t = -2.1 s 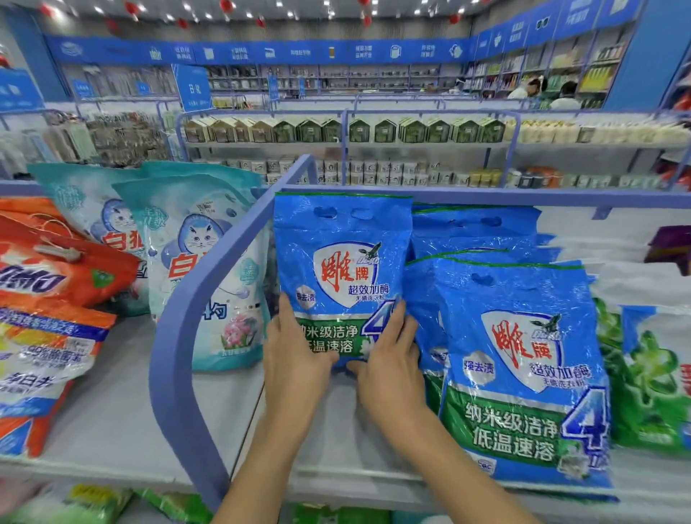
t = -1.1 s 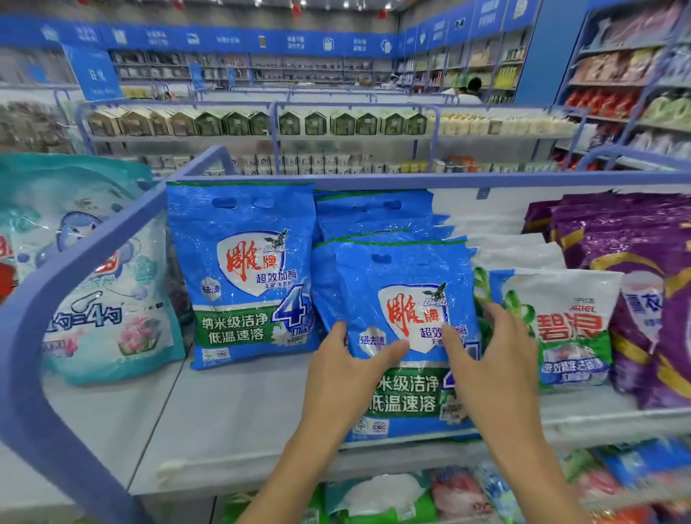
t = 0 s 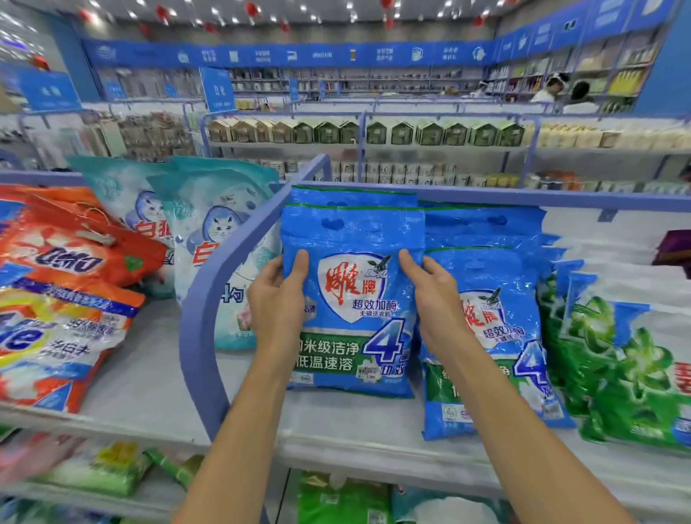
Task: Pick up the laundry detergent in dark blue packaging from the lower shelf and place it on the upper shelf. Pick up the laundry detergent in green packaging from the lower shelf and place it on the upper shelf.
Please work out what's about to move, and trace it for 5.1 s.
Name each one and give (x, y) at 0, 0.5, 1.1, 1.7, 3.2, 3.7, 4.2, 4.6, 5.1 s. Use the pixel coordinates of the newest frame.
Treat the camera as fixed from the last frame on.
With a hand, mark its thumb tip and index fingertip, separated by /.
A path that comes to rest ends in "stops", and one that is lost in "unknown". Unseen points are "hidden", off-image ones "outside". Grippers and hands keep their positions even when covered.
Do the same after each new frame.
blue Diao detergent bag: (491, 340) (491, 340) (491, 340) (491, 342) (482, 318) (479, 316) (482, 302) stops
left hand: (300, 252)/(304, 257) (318, 281)/(285, 260) (341, 382)/(287, 298) (459, 338)/(438, 323) (459, 319)/(438, 307) (450, 301)/(428, 297) (465, 386)/(413, 306) (462, 416)/(433, 391) outside
right hand: (398, 253)/(395, 255) (371, 342)/(402, 301) (353, 371)/(395, 293) (542, 346)/(532, 325) (518, 296)/(526, 292) (487, 377)/(519, 325) (486, 393)/(518, 328) (517, 413)/(523, 381) outside

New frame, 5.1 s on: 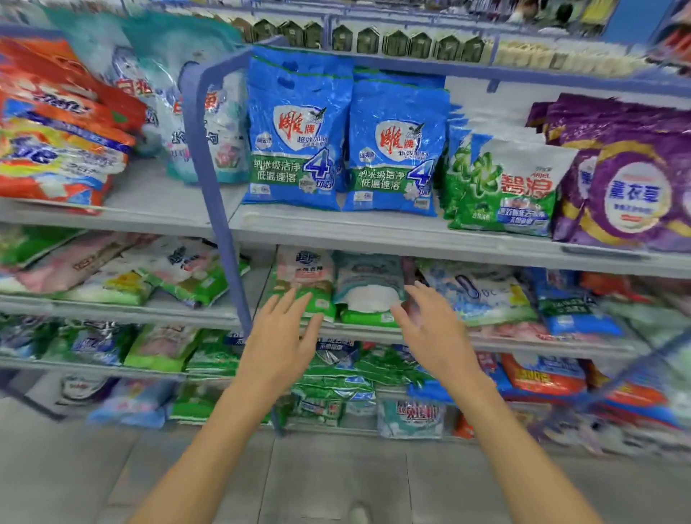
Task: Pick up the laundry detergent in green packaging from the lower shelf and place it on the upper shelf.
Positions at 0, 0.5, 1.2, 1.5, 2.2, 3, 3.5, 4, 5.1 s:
blue Diao detergent bag: (569, 303) (569, 303) (569, 303) (569, 303) (573, 307) (589, 351) (450, 319) (373, 239) (311, 177)
left hand: (319, 316)/(307, 292) (409, 370)/(393, 343) (614, 374)/(582, 351) (597, 326)/(570, 313) (580, 313)/(573, 309) (639, 352)/(618, 348) (457, 298)/(462, 307) (357, 196)/(365, 215) (262, 130)/(264, 132)
right hand: (394, 305)/(406, 284) (491, 382)/(500, 357) (676, 383)/(676, 369) (641, 337)/(641, 330) (602, 319)/(598, 318) (670, 383)/(625, 355) (528, 318)/(506, 311) (430, 224)/(422, 218) (328, 142)/(330, 146)

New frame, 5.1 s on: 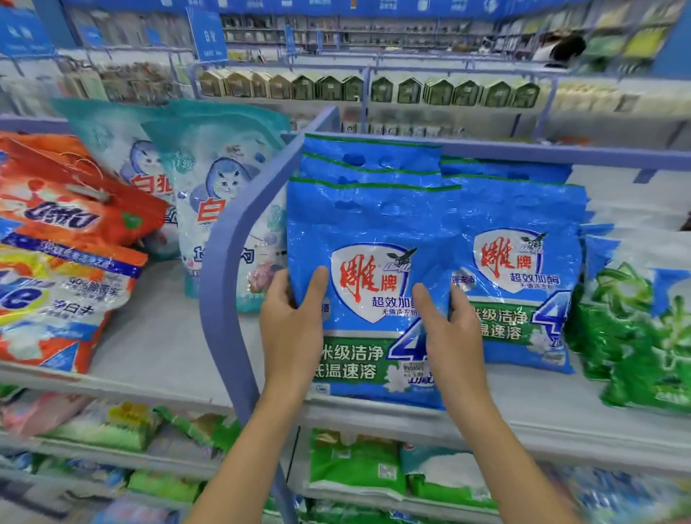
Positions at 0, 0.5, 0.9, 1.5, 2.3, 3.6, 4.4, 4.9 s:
blue Diao detergent bag: (373, 292) (394, 262) stops
green and white soap powder bag: (205, 427) (205, 427) (205, 427) (205, 427) (205, 427) (179, 433) (186, 482) outside
left hand: (320, 268)/(322, 269) (328, 404)/(295, 347) outside outside outside (162, 427)/(176, 409) (152, 517)/(182, 454) outside
right hand: (418, 283)/(417, 281) (400, 390)/(437, 345) outside outside (84, 523)/(116, 483) (211, 453)/(212, 451) (189, 508)/(217, 469) outside

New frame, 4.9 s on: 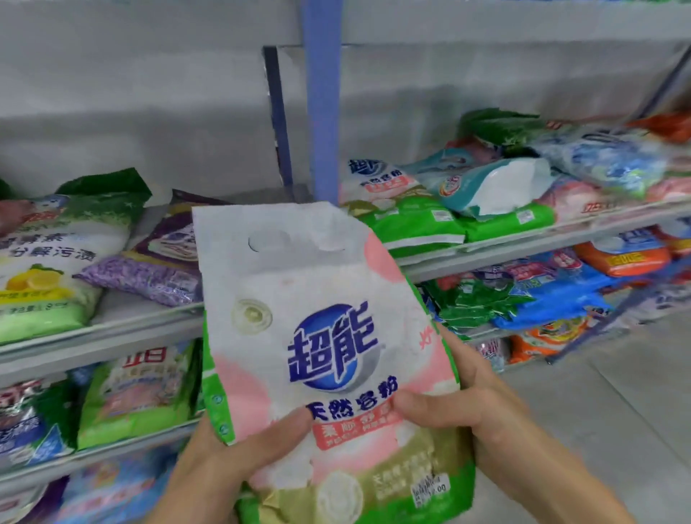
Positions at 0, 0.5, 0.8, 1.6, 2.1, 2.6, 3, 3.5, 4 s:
green and white soap powder bag: (335, 373) (483, 332) (444, 245) (381, 189) (387, 180) (389, 172) stops
left hand: (319, 456)/(304, 361) (468, 328)/(452, 301) (398, 200)/(382, 181) (361, 176)/(319, 163) (360, 180)/(344, 167) (417, 230)/(374, 173) (409, 229)/(350, 174) (409, 251)/(375, 221) (216, 362)/(197, 332)
right hand: (395, 428)/(383, 325) (540, 335)/(533, 290) (489, 192)/(483, 188) (422, 149)/(415, 155) (416, 167)/(421, 152) (409, 187)/(416, 150) (415, 184)/(418, 147) (442, 233)/(451, 185) (312, 361)/(327, 333)

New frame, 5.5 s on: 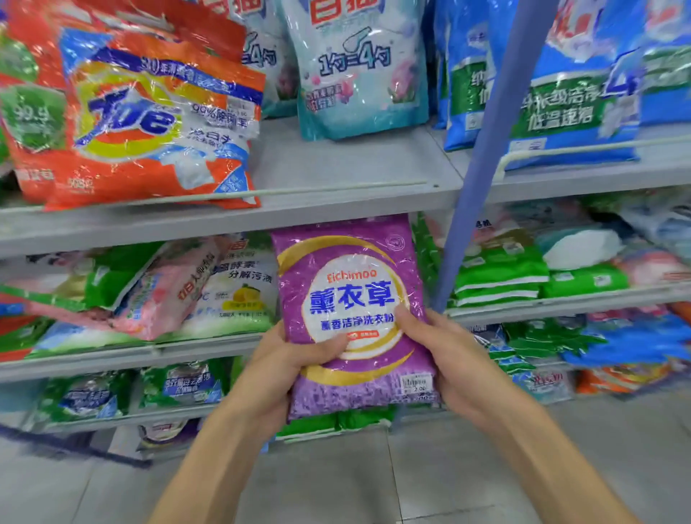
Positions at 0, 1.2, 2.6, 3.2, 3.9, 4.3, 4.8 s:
purple lavender detergent bag: (352, 316) outside outside outside outside outside outside
left hand: (355, 351)/(347, 318) outside outside outside outside outside outside
right hand: (392, 315)/(379, 310) outside outside outside outside outside outside

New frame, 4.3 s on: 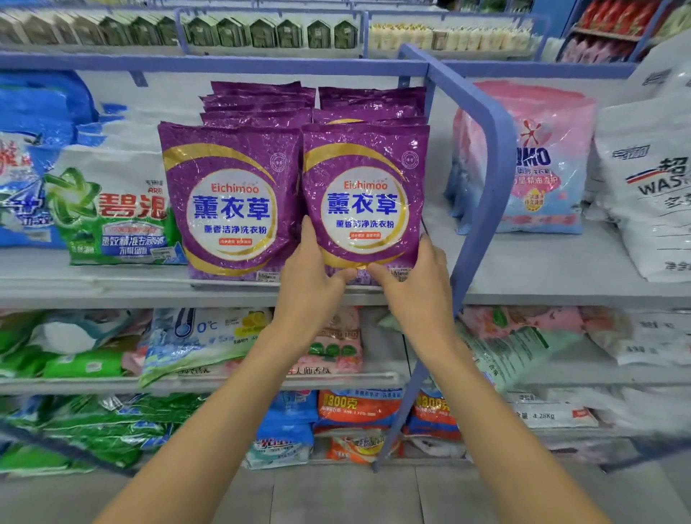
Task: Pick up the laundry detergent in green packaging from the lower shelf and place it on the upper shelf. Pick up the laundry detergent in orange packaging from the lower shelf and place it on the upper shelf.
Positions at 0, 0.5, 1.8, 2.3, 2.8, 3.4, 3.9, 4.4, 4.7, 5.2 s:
orange Tide detergent bag: hidden (383, 293) (383, 293) (383, 293) (383, 293) (383, 293) (377, 303) (372, 314) (346, 358) (324, 407)
left hand: (357, 269)/(322, 212) (333, 354)/(313, 309) outside/(470, 476) (506, 459)/(482, 424) (448, 409)/(433, 388) (375, 342)/(368, 339) unknown
right hand: (372, 261)/(407, 226) (400, 355)/(414, 321) outside/(595, 502) (584, 464)/(583, 438) (513, 393)/(511, 371) (418, 419)/(417, 398) unknown

